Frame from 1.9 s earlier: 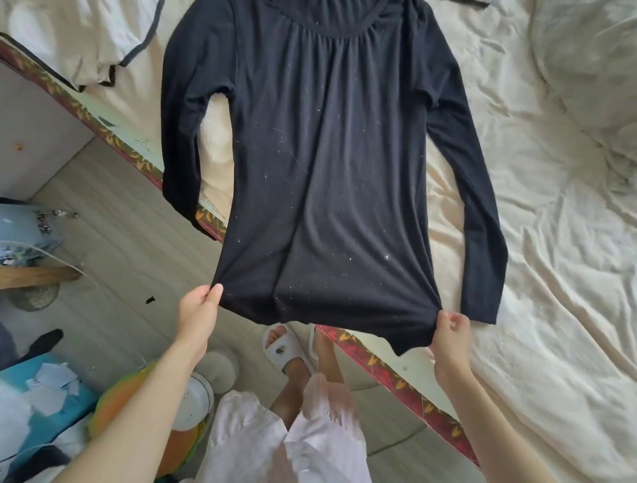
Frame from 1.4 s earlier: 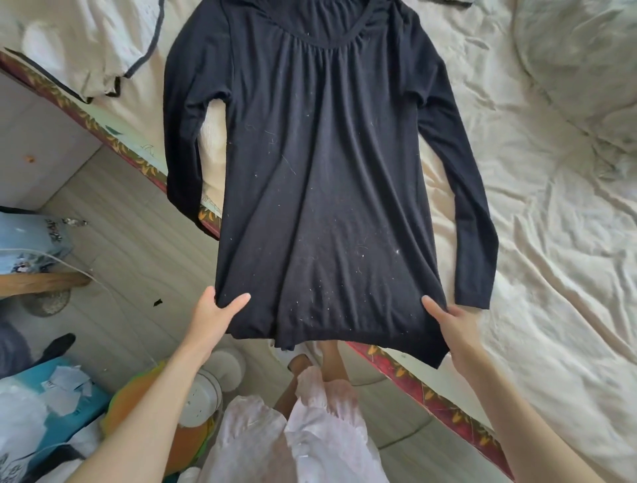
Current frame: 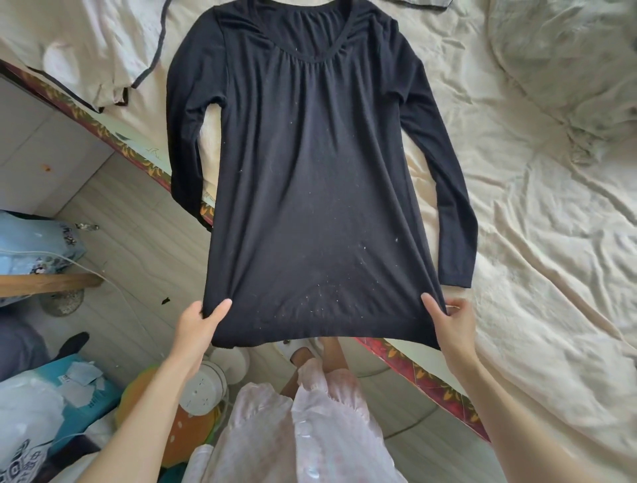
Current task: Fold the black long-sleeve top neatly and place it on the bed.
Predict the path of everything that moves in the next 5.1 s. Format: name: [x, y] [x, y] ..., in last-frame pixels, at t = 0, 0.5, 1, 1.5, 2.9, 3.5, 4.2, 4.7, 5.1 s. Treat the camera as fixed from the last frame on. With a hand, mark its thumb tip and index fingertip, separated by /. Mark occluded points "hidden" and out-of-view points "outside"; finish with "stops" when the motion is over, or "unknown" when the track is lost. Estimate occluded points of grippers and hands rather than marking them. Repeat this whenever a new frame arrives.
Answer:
black long-sleeve top: [317, 174] [320, 180] [319, 173] [313, 157] [254, 104] [267, 123] [257, 120] [249, 115] [244, 114]
left hand: [225, 298]/[223, 301] [185, 300]/[187, 298] [213, 324]/[214, 316] [175, 209]/[183, 205] [78, 132]/[71, 145] [102, 157]/[93, 143] [86, 125]/[83, 139] [55, 108]/[55, 113] [38, 108]/[41, 117]
right hand: [423, 291]/[431, 303] [464, 295]/[454, 306] [451, 311]/[450, 312] [301, 184]/[311, 164] [209, 149]/[225, 141] [123, 149]/[126, 156] [131, 134]/[116, 140] [120, 153]/[114, 151] [111, 145]/[113, 151]

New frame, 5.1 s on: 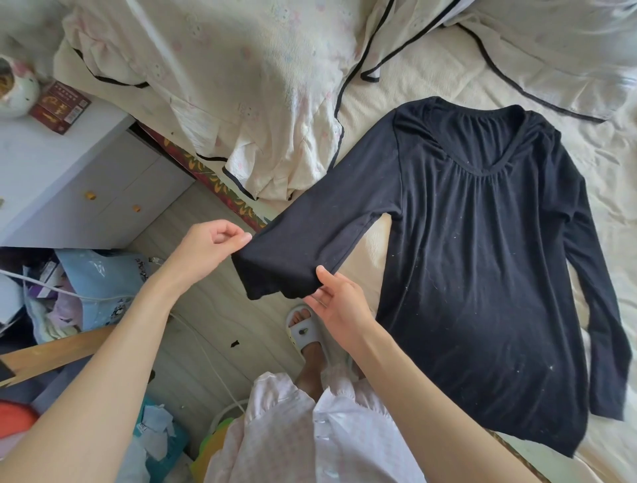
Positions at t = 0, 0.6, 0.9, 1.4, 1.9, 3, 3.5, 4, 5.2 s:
black long-sleeve top: [476, 271] [511, 271] [501, 264] [485, 259] [497, 261] [488, 254] [479, 251] [488, 254] [483, 242]
left hand: [248, 232]/[248, 240] [444, 166]/[439, 167] [523, 231]/[523, 207] [410, 200]/[386, 194] [425, 194]/[409, 198] [490, 277]/[492, 261] [499, 304]/[501, 301] [382, 229]/[378, 221] [372, 213]/[369, 212]
right hand: [312, 271]/[307, 272] [427, 251]/[416, 241] [519, 283]/[509, 276] [496, 293]/[506, 263] [526, 311]/[530, 281] [584, 292]/[584, 292] [591, 342]/[590, 340] [511, 207]/[505, 203] [441, 159]/[438, 156]

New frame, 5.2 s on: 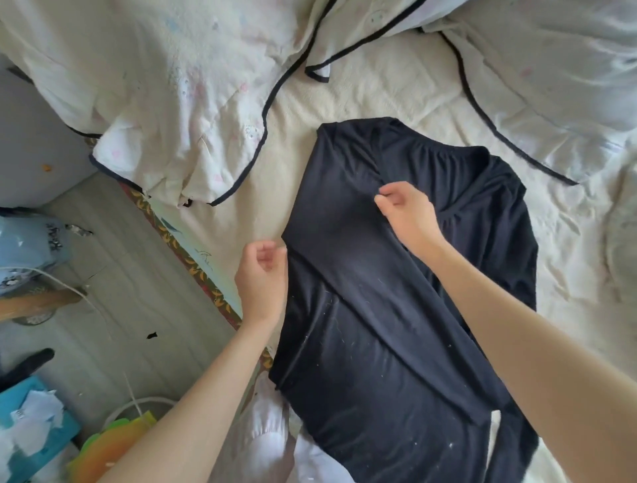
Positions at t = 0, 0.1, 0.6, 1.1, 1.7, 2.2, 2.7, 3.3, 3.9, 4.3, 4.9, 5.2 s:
black long-sleeve top: [403, 304] [398, 315] [393, 306] [418, 323] [416, 323] [410, 318] [472, 370] [415, 327] [404, 318] [399, 305] [428, 299] [430, 304]
left hand: [280, 245]/[277, 243] [294, 269]/[293, 268] [426, 399]/[432, 400] [442, 398]/[443, 408] [474, 417]/[474, 383] [466, 416]/[471, 388] [539, 365]/[524, 359] [447, 370]/[442, 367] [472, 305]/[456, 288] [410, 270]/[397, 262] [521, 179]/[510, 177] [519, 190]/[514, 182]
right hand: [377, 195]/[377, 190] [410, 248]/[409, 241] [475, 374]/[478, 371] [494, 387]/[499, 395] [490, 402]/[497, 416] [529, 402]/[524, 405] [534, 444]/[525, 430] [492, 396]/[486, 372] [501, 319]/[483, 312] [500, 294]/[483, 293] [503, 281]/[500, 278] [517, 285]/[512, 279]

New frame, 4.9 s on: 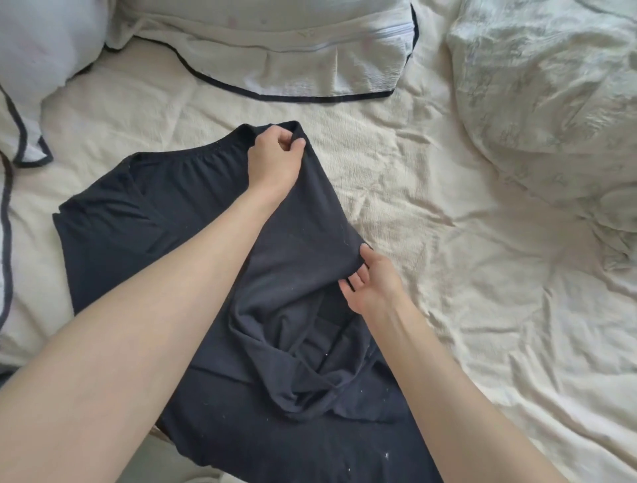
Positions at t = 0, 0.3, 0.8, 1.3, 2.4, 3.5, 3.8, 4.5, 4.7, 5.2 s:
black long-sleeve top: [249, 324] [258, 326] [250, 339] [250, 340] [253, 336] [251, 372] [240, 375] [232, 385] [253, 349] [246, 355]
left hand: [298, 134]/[294, 136] [316, 142]/[313, 134] [275, 239]/[272, 203] [266, 121]/[264, 92] [274, 266]/[272, 262] [299, 458]/[289, 443] [246, 470]/[246, 472] [154, 458]/[159, 451] [177, 461]/[173, 443] [252, 466]/[251, 422]
right hand: [351, 248]/[349, 246] [369, 244]/[365, 238] [360, 316]/[355, 302] [366, 266]/[362, 254] [359, 325]/[361, 306] [334, 469]/[330, 461] [278, 464]/[275, 464] [224, 481]/outside [256, 458]/[249, 467] [391, 404]/[404, 403]

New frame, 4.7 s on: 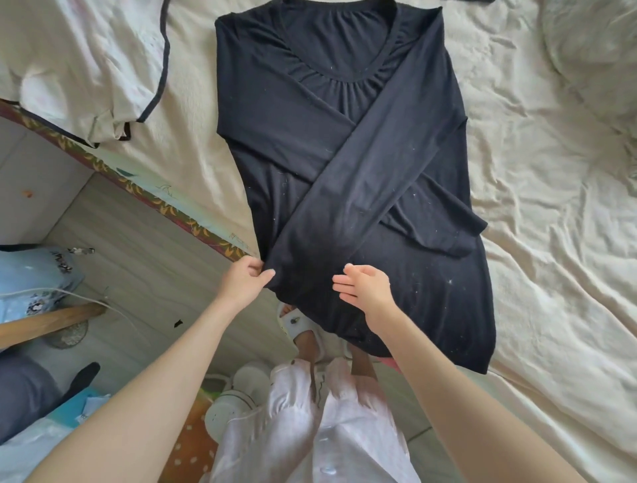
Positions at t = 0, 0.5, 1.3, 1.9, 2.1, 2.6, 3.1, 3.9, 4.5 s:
black long-sleeve top: [353, 181] [354, 178] [364, 199] [367, 206] [366, 208] [370, 212] [389, 216] [356, 123] [345, 107]
left hand: [272, 267]/[262, 261] [340, 274]/[344, 240] [279, 267]/[254, 251] [292, 295]/[284, 292] [298, 326]/[291, 318] [276, 363]/[277, 362] [255, 323]/[252, 319] [225, 87]/[221, 90] [215, 61]/[226, 34]
right hand: [347, 265]/[342, 269] [460, 242]/[463, 254] [483, 281]/[491, 285] [478, 304]/[476, 318] [470, 319]/[470, 320] [478, 349]/[473, 346] [526, 299]/[522, 298] [493, 75]/[493, 69] [456, 45]/[464, 30]

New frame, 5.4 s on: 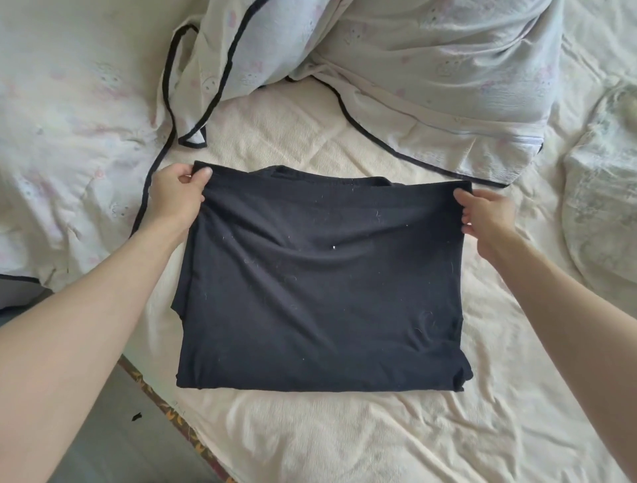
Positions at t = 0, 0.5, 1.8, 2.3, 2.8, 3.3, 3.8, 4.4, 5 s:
black long-sleeve top: [324, 281] [321, 282] [325, 292] [335, 410] [335, 429] outside [430, 435] [430, 437] [453, 478]
left hand: [207, 166]/[205, 175] [209, 185]/[194, 179] [190, 379]/[193, 374] outside outside outside outside outside outside
right hand: [453, 192]/[458, 198] [454, 204]/[459, 198] [457, 396]/[459, 396] outside outside outside outside outside outside

